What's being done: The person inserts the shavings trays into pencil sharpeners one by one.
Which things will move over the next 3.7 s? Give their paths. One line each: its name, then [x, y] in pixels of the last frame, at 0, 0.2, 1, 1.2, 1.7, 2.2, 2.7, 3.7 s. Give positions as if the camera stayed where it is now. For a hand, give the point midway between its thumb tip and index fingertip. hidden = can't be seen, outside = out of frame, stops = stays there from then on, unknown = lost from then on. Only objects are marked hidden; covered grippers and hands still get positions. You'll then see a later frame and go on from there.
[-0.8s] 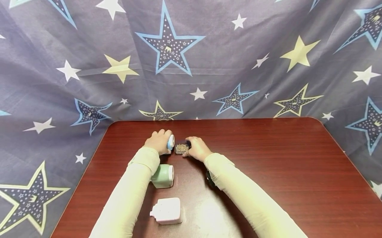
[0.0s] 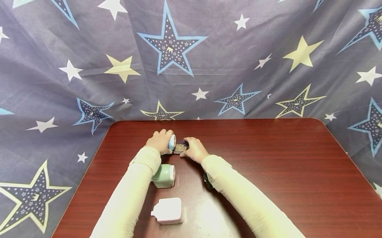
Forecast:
right hand: [177, 147] [177, 147] [176, 146] [176, 146] [176, 145] [177, 146] [175, 147] [170, 151]

